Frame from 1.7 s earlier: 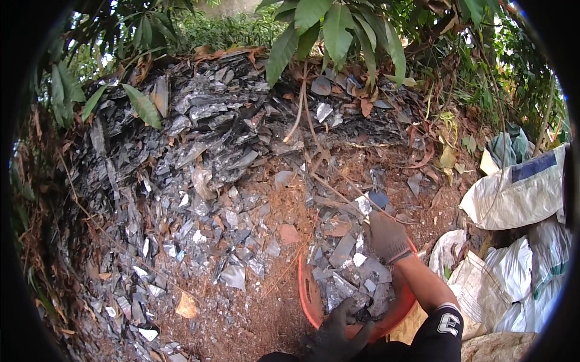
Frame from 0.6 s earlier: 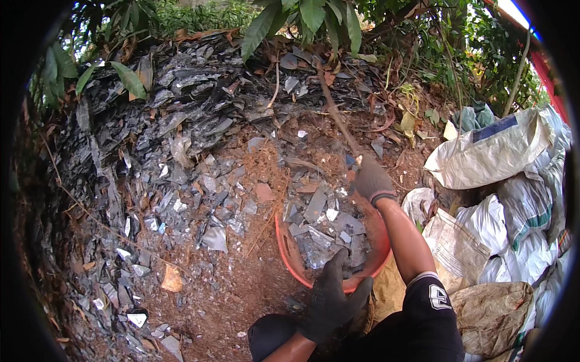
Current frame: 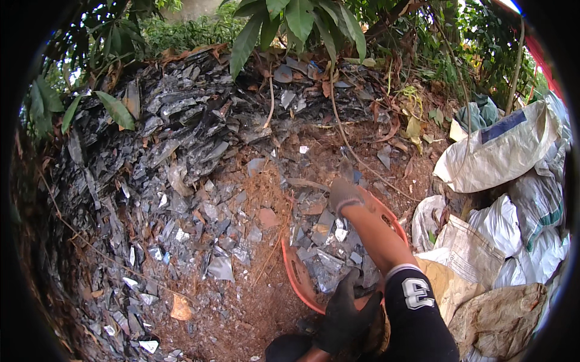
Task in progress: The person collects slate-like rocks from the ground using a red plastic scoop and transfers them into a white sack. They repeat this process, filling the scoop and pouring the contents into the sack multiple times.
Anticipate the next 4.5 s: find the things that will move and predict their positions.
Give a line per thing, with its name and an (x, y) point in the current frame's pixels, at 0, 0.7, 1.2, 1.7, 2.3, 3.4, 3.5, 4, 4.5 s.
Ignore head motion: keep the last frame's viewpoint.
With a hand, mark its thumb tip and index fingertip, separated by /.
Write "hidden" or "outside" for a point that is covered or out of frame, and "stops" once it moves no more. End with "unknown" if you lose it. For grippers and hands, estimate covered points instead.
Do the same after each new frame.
metal raking rod with pale handle: (314, 185) (340, 160) (326, 181) (318, 189) (304, 187) (327, 211) (327, 212) (353, 183) (347, 234)
long thin curved branch: (349, 149) (349, 149) (317, 184) (314, 190) (353, 181) (176, 215) (189, 226) (185, 274) (185, 274)
left hand: (377, 296)/(352, 273) (366, 309)/(338, 281) (364, 316)/(336, 287) (359, 319)/(329, 291) (372, 316)/(345, 288) (356, 323)/(324, 296) (353, 319)/(323, 291) (345, 307)/(315, 281) (348, 308)/(319, 285)
right hand: (338, 195)/(339, 191) (341, 197)/(345, 190) (340, 208)/(344, 200) (351, 216)/(352, 211) (336, 210)/(336, 205) (341, 230)/(342, 225) (352, 237)/(352, 231) (373, 219)/(377, 213) (373, 268)/(375, 261)

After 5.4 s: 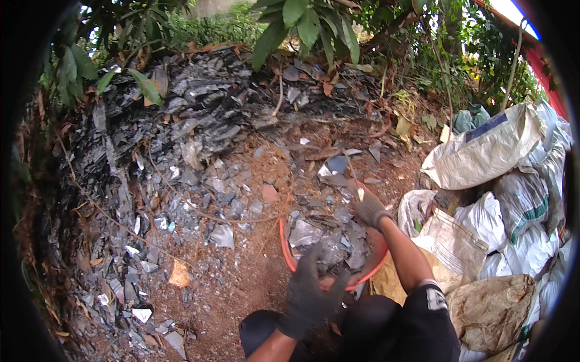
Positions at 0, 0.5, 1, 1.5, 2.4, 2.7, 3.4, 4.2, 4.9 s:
metal raking rod with pale handle: (353, 174) (341, 190) (350, 198) (363, 226) (345, 198) (317, 192) (360, 201) (305, 183) (274, 178)
left hand: (345, 277)/(322, 250) (344, 273)/(316, 243) (344, 273)/(319, 244) (342, 273)/(318, 244) (339, 273)/(313, 244) (344, 273)/(317, 243) (322, 272)/(296, 243) (334, 263)/(313, 234) (318, 270)/(295, 241)
right hand: (353, 209)/(351, 198) (350, 223)/(354, 223) (352, 219)/(355, 216) (374, 263)/(380, 257) (346, 226)/(347, 225) (320, 222)/(321, 217) (371, 236)/(373, 226) (313, 220)/(317, 224) (310, 202)/(308, 197)

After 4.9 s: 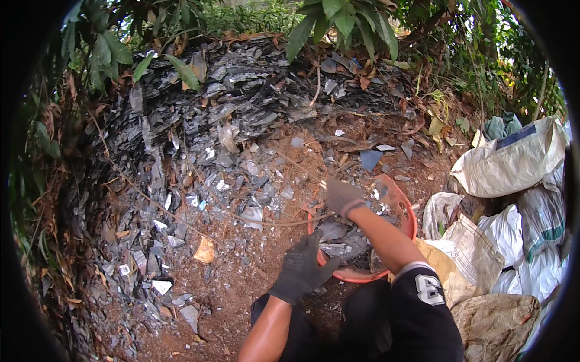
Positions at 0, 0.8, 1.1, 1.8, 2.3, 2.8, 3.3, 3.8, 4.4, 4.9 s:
metal raking rod with pale handle: (302, 168) (286, 155) (334, 180) (318, 165) (319, 173) (354, 194) (352, 213) (343, 183) (341, 191) (356, 205)
left hand: (335, 260)/(317, 230) (359, 276)/(352, 258) (354, 275)/(346, 260) (358, 274)/(352, 260) (357, 276)/(351, 262) (353, 281)/(346, 267) (338, 233)/(320, 220) (312, 204)/(303, 212) (346, 223)/(332, 213) (324, 229)/(311, 208)
right hand: (335, 194)/(334, 189) (318, 178)/(318, 173) (358, 201)/(357, 195) (343, 195)/(345, 188) (344, 196)/(346, 192) (377, 225)/(380, 218) (373, 245)/(377, 239) (361, 212)/(365, 205) (362, 219)/(366, 212) (373, 226)/(377, 221)

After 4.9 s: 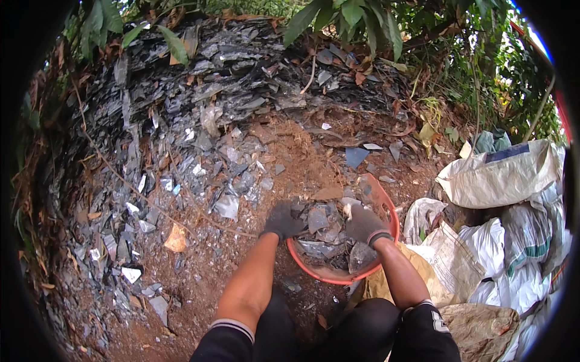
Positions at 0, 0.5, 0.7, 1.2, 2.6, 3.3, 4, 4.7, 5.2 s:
metal raking rod with pale handle: (337, 203) (393, 254) (376, 180) (350, 184) (352, 208) (444, 262) hidden hidden (383, 159)
small brown debris piece: hidden hidden hidden hidden hidden (364, 189) (121, 190) hidden hidden
left hand: (301, 225)/(289, 201) (332, 258)/(327, 230) (331, 268)/(332, 247) (330, 252)/(330, 228) (313, 242)/(309, 229) (375, 212)/(364, 189) (137, 207)/(127, 203) unknown
right hand: (354, 226)/(358, 221) (405, 280)/(409, 273) (382, 215)/(386, 210) (357, 206)/(357, 201) (372, 243)/(374, 238) (419, 303)/(424, 305) (408, 254)/(413, 248) (334, 218)/(342, 201) (380, 198)/(391, 193)

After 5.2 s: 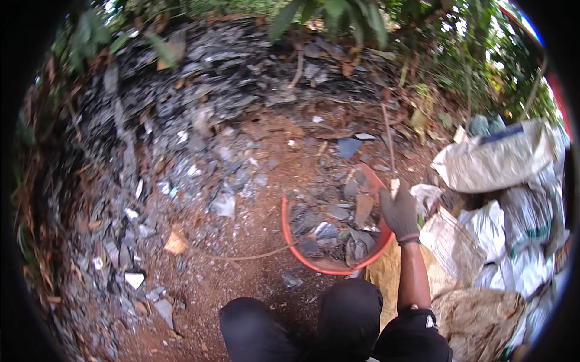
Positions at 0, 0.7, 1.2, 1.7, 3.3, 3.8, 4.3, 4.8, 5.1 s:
metal raking rod with pale handle: (390, 149) (357, 172) (373, 168) (361, 210) (368, 169) (355, 191) (339, 188) (379, 193) (337, 191)
right hand: (388, 188)/(398, 183) (356, 200)/(358, 199) (371, 200)/(370, 203) (370, 239)/(371, 230) (368, 186)/(372, 187) (362, 215)/(366, 210) (356, 226)/(362, 215) (388, 233)/(396, 228) (356, 219)/(362, 214)

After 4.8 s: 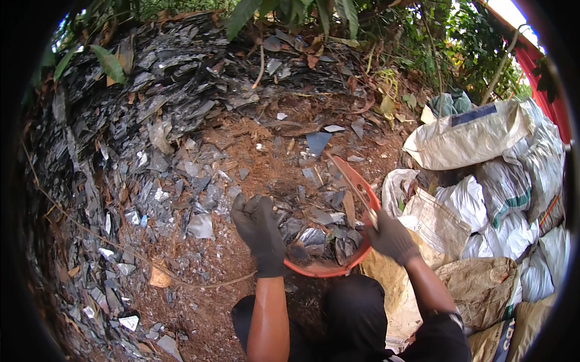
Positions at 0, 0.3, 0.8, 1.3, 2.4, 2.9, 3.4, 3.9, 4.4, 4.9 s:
metal raking rod with pale handle: (352, 187) (306, 192) (377, 251) (356, 136) (318, 154) (320, 152) (331, 191) (299, 190) (320, 166) (365, 225)
long thin curved branch: (172, 276) (172, 276) (172, 276) (174, 282) (142, 303) stops
left hand: (264, 200)/(246, 195) (274, 194)/(257, 190) (289, 235)/(267, 218) (249, 276)/(243, 274) (283, 234)/(262, 218) (289, 244)/(277, 242) (321, 239)/(317, 233) (294, 218)/(273, 203) (280, 213)/(255, 197) (271, 202)/(259, 200)
right hand: (369, 226)/(375, 219) (331, 216)/(336, 209) (399, 274)/(403, 264) (341, 162)/(347, 161) (319, 188)/(322, 186) (325, 192)/(325, 188) (337, 218)/(337, 217) (316, 219)/(321, 216) (337, 200)/(343, 190) (391, 253)/(395, 246)

